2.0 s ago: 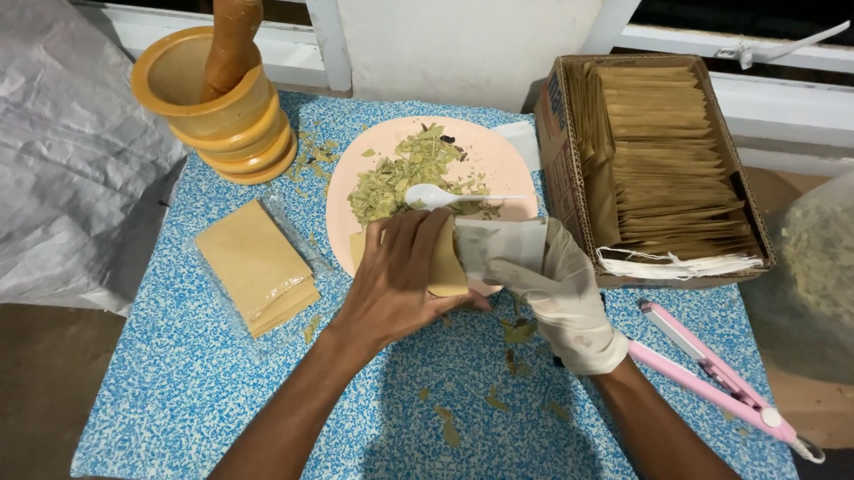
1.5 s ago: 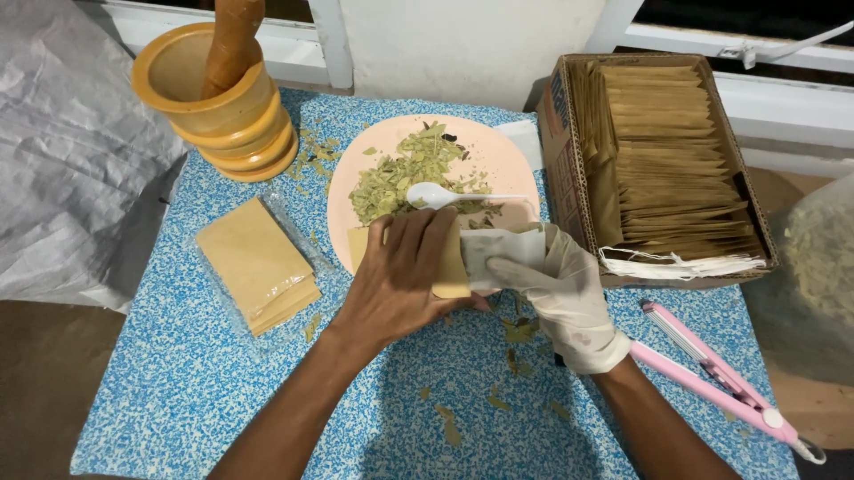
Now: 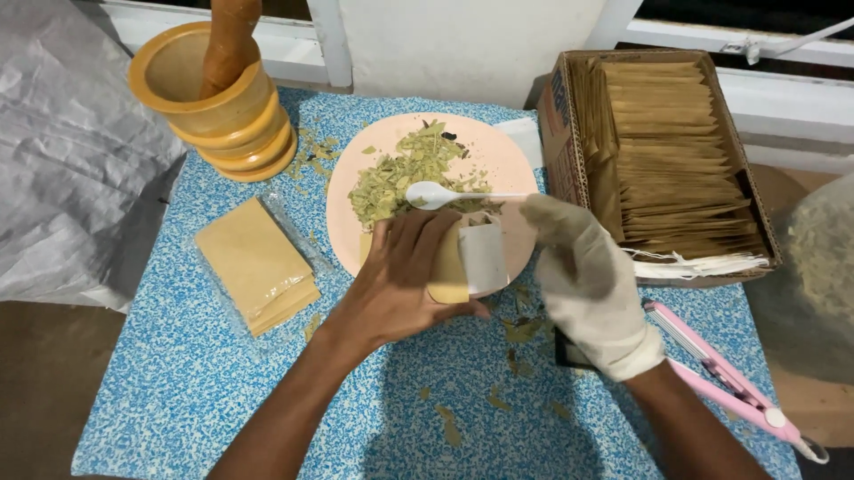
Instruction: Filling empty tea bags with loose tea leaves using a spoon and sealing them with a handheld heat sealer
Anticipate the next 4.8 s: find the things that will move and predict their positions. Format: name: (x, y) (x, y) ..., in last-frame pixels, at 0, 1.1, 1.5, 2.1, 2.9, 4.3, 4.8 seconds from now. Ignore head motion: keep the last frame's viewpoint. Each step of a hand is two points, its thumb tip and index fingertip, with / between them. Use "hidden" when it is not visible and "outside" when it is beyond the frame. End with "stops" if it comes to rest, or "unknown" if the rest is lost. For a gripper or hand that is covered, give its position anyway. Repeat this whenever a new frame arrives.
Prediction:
brown paper pouch: (443, 269) (455, 297) (461, 307) (459, 303) (461, 301) (459, 298) (470, 312)
left hand: (490, 317)/(461, 216) (486, 365)/(482, 242) (498, 375)/(495, 261) (504, 366)/(489, 257) (506, 365)/(493, 255) (498, 360)/(488, 246) (510, 383)/(507, 266)
right hand: (526, 249)/(523, 204) (525, 326)/(514, 258) (525, 240)/(475, 240) (544, 260)/(505, 220) (533, 315)/(526, 211) (503, 316)/(501, 325) (494, 308)/(492, 318)

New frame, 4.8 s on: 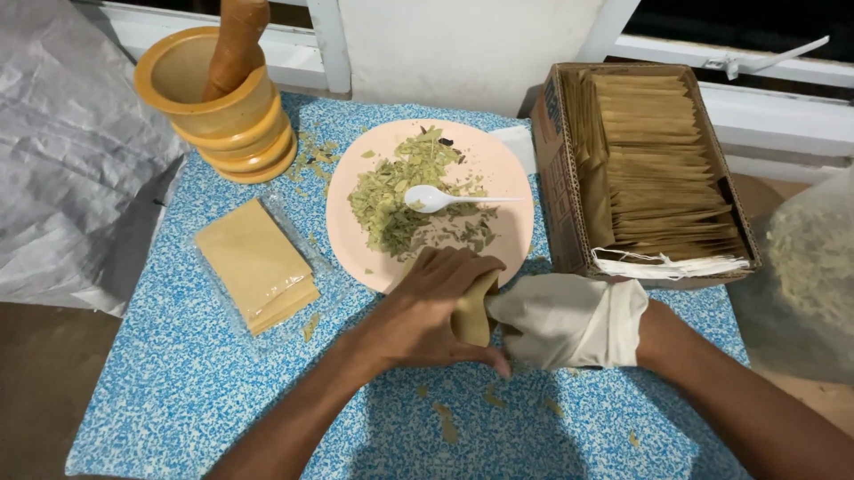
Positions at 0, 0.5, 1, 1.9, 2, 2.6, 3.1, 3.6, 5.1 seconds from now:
brown paper pouch: (468, 312) (459, 301) (451, 275) (446, 254) (447, 254) (459, 280) (465, 292) (467, 290) (461, 276)
left hand: (507, 380)/(504, 268) (499, 371)/(494, 259) (493, 331)/(467, 226) (453, 246)/(443, 213) (453, 240)/(433, 211) (468, 259)/(452, 215) (460, 262)/(438, 282) (479, 252)/(463, 279) (451, 247)/(449, 246)
right hand: (491, 308)/(490, 318) (498, 302)/(498, 313) (507, 275)/(521, 293) (449, 256)/(450, 234) (448, 257)/(450, 234) (460, 275)/(473, 264) (464, 285)/(487, 278) (485, 263)/(486, 250) (493, 259)/(494, 240)

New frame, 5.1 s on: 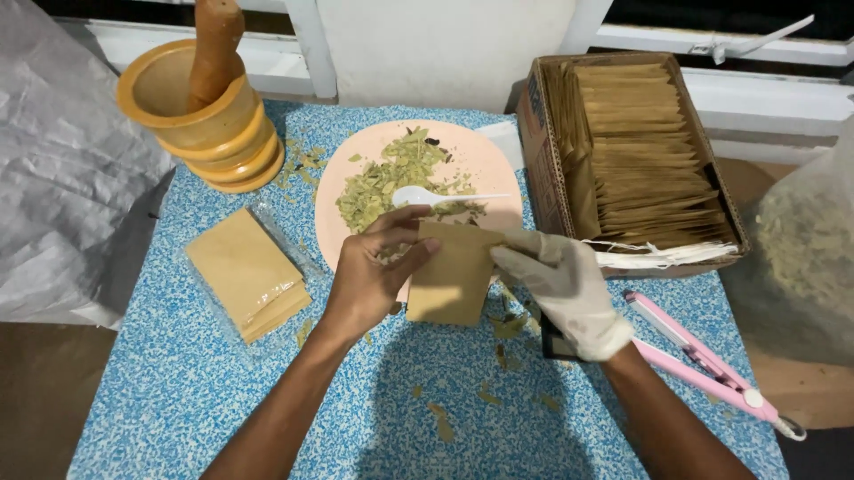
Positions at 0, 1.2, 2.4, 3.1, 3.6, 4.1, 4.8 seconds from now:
brown paper pouch: (451, 273) (448, 269) (448, 270) (449, 294) (459, 300) stops
pink handheld heat sealer: (690, 363) (672, 349) (557, 259) (509, 252) (516, 261) stops
left hand: (439, 245)/(438, 244) (429, 239)/(435, 237) (428, 237)/(438, 236) (448, 259)/(453, 236) (458, 268)/(467, 246) (460, 273)/(467, 248) (459, 269)/(467, 255)
right hand: (483, 255)/(483, 236) (638, 360)/(642, 302) (591, 231)/(550, 253) (497, 263)/(490, 235) (526, 234)/(459, 239) (483, 286)/(516, 263) (486, 289)/(498, 263)

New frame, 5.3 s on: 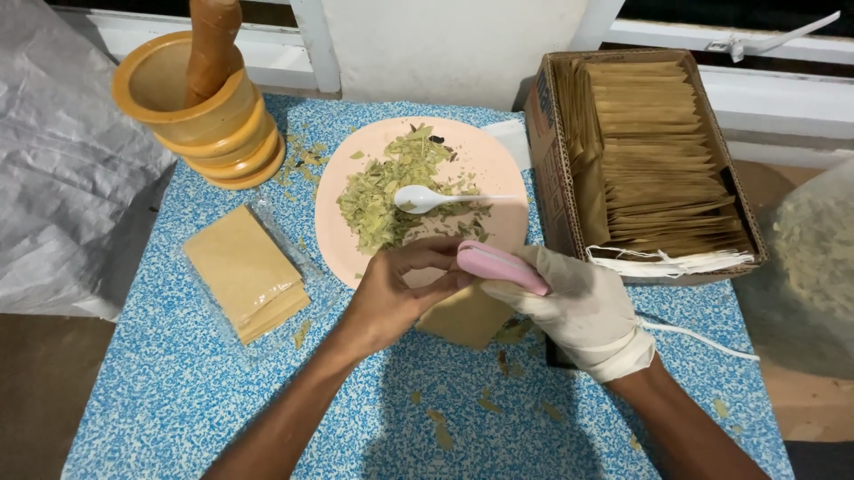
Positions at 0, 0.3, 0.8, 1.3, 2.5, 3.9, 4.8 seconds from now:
brown paper pouch: (467, 311) (468, 314) (468, 311) (473, 301) stops
right hand: (487, 286)/(507, 271) (492, 287)/(517, 286) (494, 286)/(521, 285) (499, 286)/(523, 287) (501, 282)/(528, 277) (499, 277)/(528, 274) (508, 282)/(529, 273)

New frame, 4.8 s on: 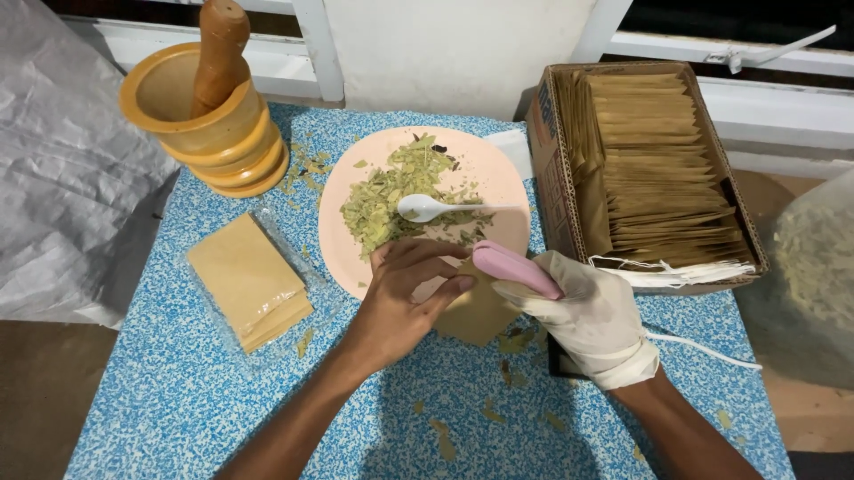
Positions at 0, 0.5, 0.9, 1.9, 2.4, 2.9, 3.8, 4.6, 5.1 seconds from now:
left hand: (466, 278)/(460, 285) (465, 278)/(459, 286) (465, 279)/(459, 287) (465, 276)/(459, 286) (466, 279)/(460, 287) (471, 293)/(457, 294) (482, 313)/(467, 299) (475, 307)/(466, 292) (473, 287)/(471, 281)

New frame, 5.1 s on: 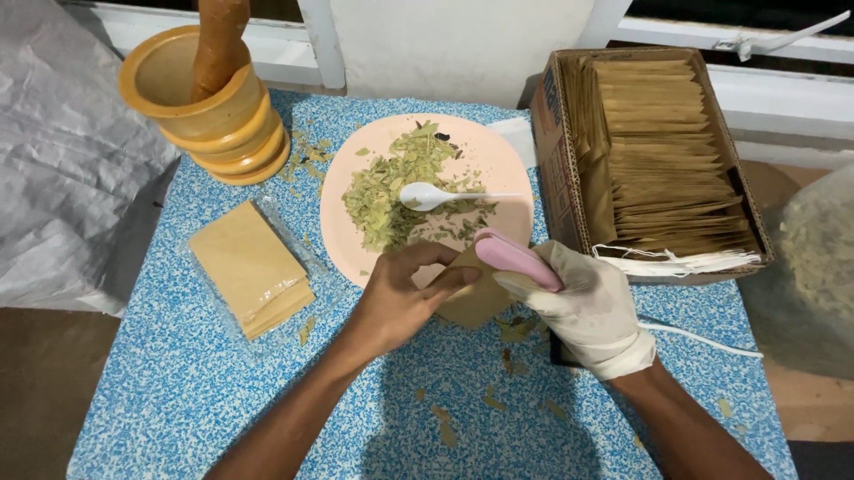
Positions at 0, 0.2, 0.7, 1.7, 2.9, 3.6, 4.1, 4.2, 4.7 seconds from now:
brown paper pouch: (476, 288) (477, 275) (473, 263) (471, 265) (475, 266) (505, 257) (564, 247) (580, 231) (635, 209)
pink handheld heat sealer: (542, 271) (569, 260) (663, 359) (676, 350) (742, 362) stops
left hand: (475, 276)/(473, 270) (469, 269)/(469, 262) (456, 257)/(460, 250) (455, 258)/(459, 257) (470, 272)/(464, 264) (484, 262)/(484, 257) (521, 228)/(527, 230) (539, 209)/(544, 216) (617, 178)/(606, 189)
right hand: (506, 283)/(527, 271) (526, 268)/(538, 218) (610, 383)/(606, 304) (635, 363)/(661, 305) (502, 243)/(489, 225) (528, 241)/(526, 214) (608, 204)/(594, 178) (613, 187)/(607, 150) (642, 179)/(644, 190)

